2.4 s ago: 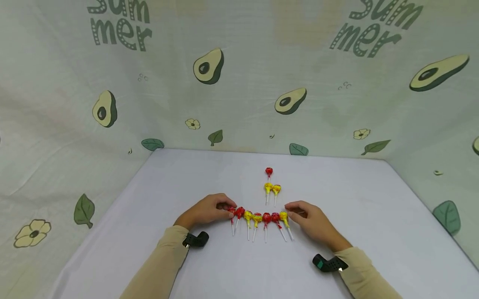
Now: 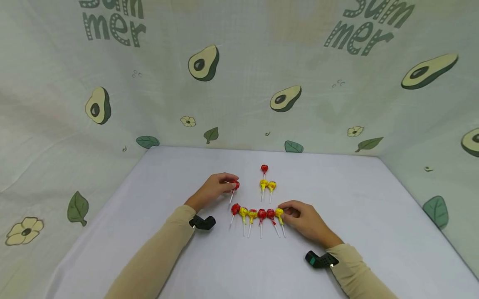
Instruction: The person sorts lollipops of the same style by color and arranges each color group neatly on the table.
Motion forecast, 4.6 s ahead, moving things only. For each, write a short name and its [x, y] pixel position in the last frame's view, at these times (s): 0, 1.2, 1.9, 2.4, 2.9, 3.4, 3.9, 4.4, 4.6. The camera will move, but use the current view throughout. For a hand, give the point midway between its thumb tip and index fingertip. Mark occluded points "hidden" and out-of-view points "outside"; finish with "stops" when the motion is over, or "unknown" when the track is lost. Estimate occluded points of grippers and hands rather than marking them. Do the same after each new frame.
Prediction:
red lollipop: [235, 188] [244, 169] [248, 166] [250, 165] [251, 167] [252, 169] [255, 170] stops
left hand: [238, 184] [247, 165] [251, 163] [253, 160] [254, 163] [255, 165] [258, 167] stops

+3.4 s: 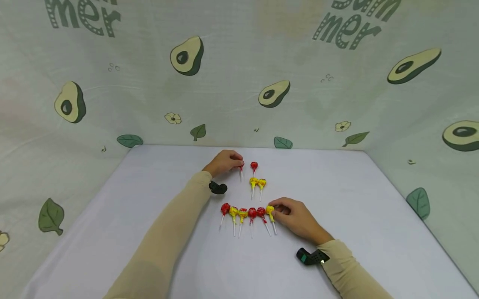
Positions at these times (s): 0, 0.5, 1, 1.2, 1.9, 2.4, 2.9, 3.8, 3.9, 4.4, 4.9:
left hand: [244, 163] [247, 165] [248, 164] [248, 164] [250, 164] [250, 163] [245, 161] [227, 187] [226, 189] [224, 200] [225, 202]

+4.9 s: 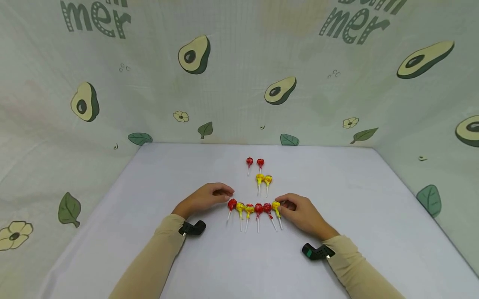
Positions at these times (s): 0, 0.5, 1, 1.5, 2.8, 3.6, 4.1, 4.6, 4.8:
yellow lollipop: [276, 208] [276, 208] [276, 208] [276, 208] [276, 196] [279, 182] stops
right hand: [279, 208] [279, 208] [279, 207] [279, 208] [278, 194] [282, 179] stops

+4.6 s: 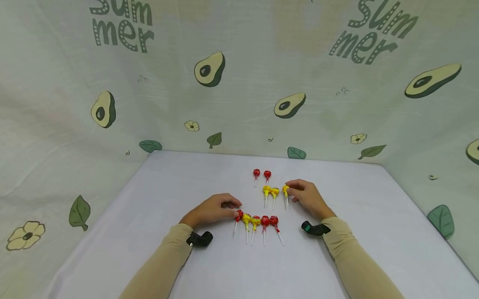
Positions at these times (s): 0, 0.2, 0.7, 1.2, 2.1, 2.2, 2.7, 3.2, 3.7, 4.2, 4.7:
red lollipop: [238, 218] [238, 218] [238, 217] [238, 217] [238, 218] [238, 218] [238, 217] [237, 215] [237, 210] [237, 201] [237, 200]
left hand: [240, 213] [241, 214] [241, 214] [241, 214] [241, 216] [241, 217] [241, 218] [240, 215] [239, 210] [238, 200] [239, 200]
right hand: [289, 189] [289, 189] [288, 189] [287, 190] [286, 191] [286, 191] [286, 190] [287, 191] [289, 190] [294, 195] [291, 199]

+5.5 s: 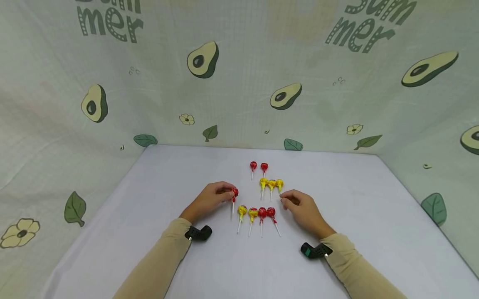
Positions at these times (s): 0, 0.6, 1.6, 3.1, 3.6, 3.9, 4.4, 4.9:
right hand: [283, 200] [277, 207] [274, 212] stops

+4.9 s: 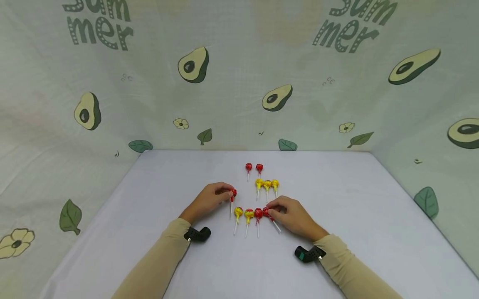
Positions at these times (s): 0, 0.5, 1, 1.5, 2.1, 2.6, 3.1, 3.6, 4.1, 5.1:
red lollipop: [233, 196] [238, 192] [244, 189] [247, 185] [251, 184] stops
left hand: [234, 194] [240, 191] [247, 187] [251, 183] [254, 183] [255, 184] [249, 182] [241, 198] [241, 209] [240, 214]

